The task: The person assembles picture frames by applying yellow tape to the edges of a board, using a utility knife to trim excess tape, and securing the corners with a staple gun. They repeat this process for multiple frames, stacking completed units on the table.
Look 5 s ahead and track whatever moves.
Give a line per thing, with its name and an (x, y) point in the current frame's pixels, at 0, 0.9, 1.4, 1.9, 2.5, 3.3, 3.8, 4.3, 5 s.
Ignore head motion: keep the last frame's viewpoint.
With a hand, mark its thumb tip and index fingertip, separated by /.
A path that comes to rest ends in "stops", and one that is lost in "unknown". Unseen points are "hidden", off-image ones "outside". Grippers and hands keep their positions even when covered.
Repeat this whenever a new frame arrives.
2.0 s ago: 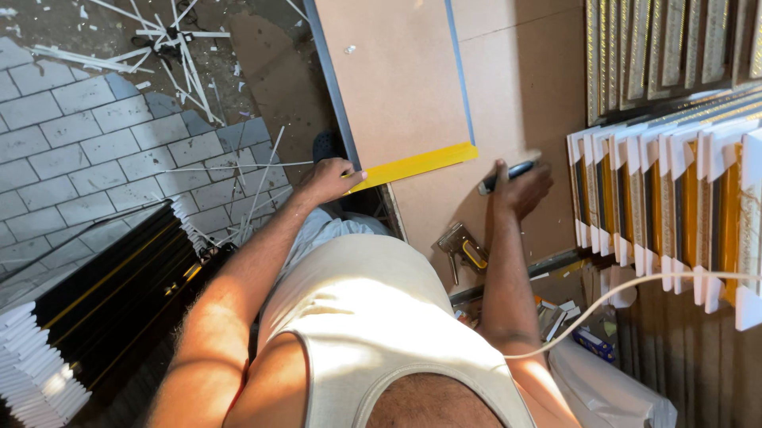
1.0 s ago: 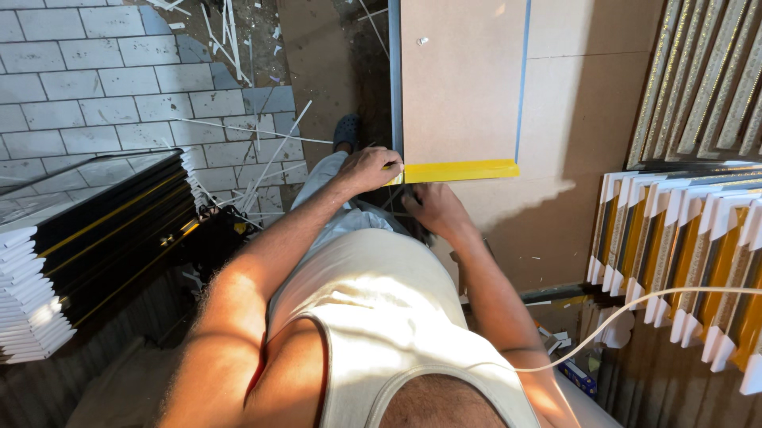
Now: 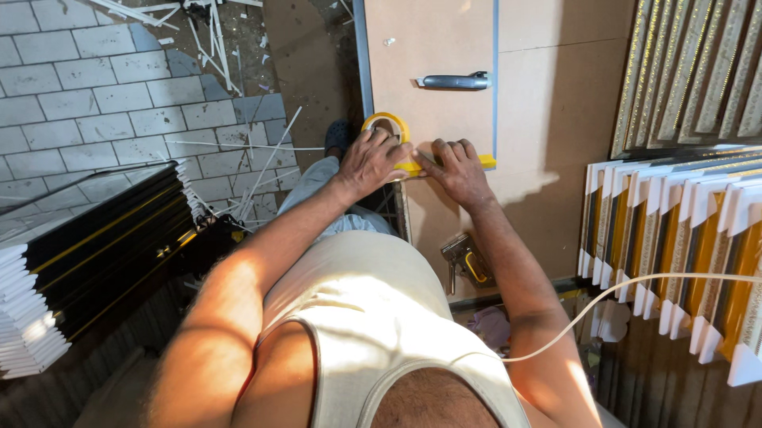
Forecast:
roll of yellow tape: (385, 132) (379, 139) (391, 158) (416, 147) (386, 69) outside outside outside outside
left hand: (404, 176)/(410, 145) (389, 177)/(401, 155) (396, 193)/(414, 171) (420, 171)/(433, 152) (368, 98)/(410, 98) outside outside outside outside
right hand: (428, 172)/(414, 152) (428, 172)/(423, 153) (496, 173)/(507, 166) (496, 177)/(533, 165) (385, 108)/(396, 111) (399, 197)/(401, 201) (401, 199)/(401, 204) (400, 198)/(399, 206) (324, 15)/(375, 6)

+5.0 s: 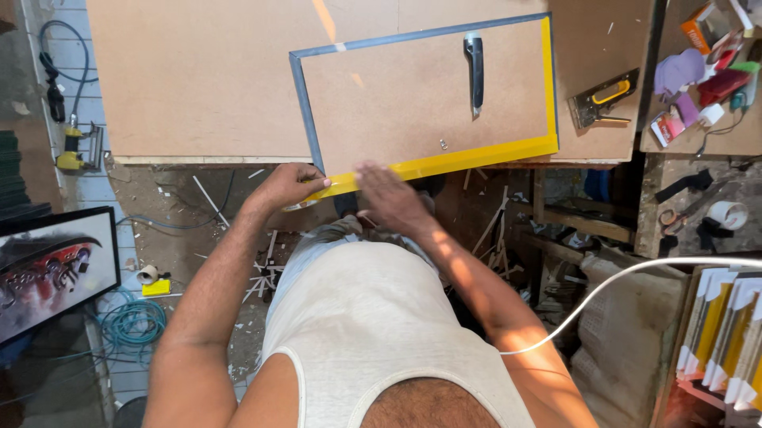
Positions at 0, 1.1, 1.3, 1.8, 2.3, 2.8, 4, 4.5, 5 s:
roll of yellow tape: (304, 199) (313, 191) (317, 191) (311, 188) (298, 163) (311, 156) (314, 159) (268, 168) (279, 178)
black utility knife: (475, 74) (358, 156) (348, 185) (372, 161) (377, 88) stops
left hand: (331, 184)/(325, 184) (325, 179)/(322, 181) (328, 176)/(327, 174) (322, 176)/(321, 171) (329, 182)/(308, 156) (343, 186)/(335, 165) (336, 186)/(334, 171) (294, 177)/(280, 155) (299, 176)/(279, 156)
right hand: (357, 212)/(357, 170) (352, 160)/(353, 139) (337, 196)/(331, 171) (355, 179)/(355, 156) (357, 176)/(334, 167) (463, 161)/(449, 146) (527, 142)/(522, 120) (489, 181)/(499, 161) (305, 170)/(305, 158)

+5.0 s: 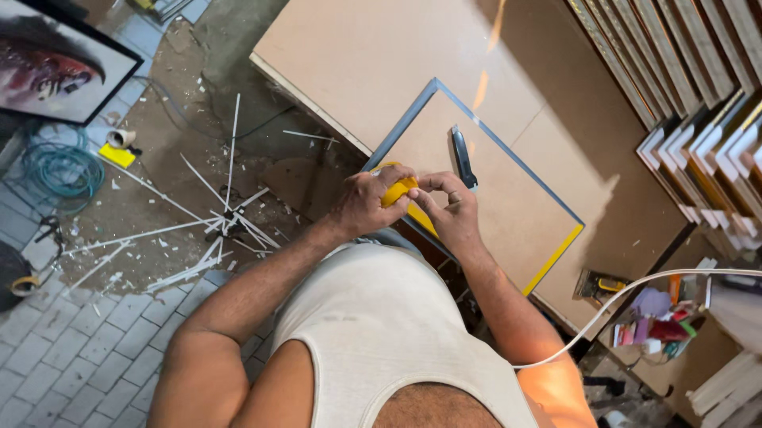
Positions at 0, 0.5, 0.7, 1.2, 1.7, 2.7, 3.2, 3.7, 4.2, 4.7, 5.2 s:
roll of yellow tape: (394, 185) (356, 204) (355, 190) (356, 192) (355, 193) (350, 196) (345, 196) (315, 175) (336, 168) (346, 170) (352, 144)
black utility knife: (462, 156) (462, 156) (462, 156) (462, 156) (462, 156) (390, 193) (385, 192) (428, 172) (441, 177) stops
left hand: (410, 196)/(410, 172) (369, 202)/(359, 190) (367, 188)/(360, 183) (368, 178)/(363, 181) (367, 174)/(363, 176) (365, 177)/(362, 176) (360, 176)/(358, 175) (336, 176)/(321, 163) (364, 171)/(344, 157) (367, 170)/(346, 155) (365, 146)/(357, 132)
right hand: (412, 193)/(419, 185) (456, 107)/(463, 106) (440, 91)/(444, 91) (437, 83)/(443, 81) (390, 145)/(421, 98) (380, 198)/(377, 179) (373, 196)/(368, 176) (419, 175)/(424, 156) (389, 142)/(375, 133) (387, 138)/(393, 122) (372, 156)/(377, 133)

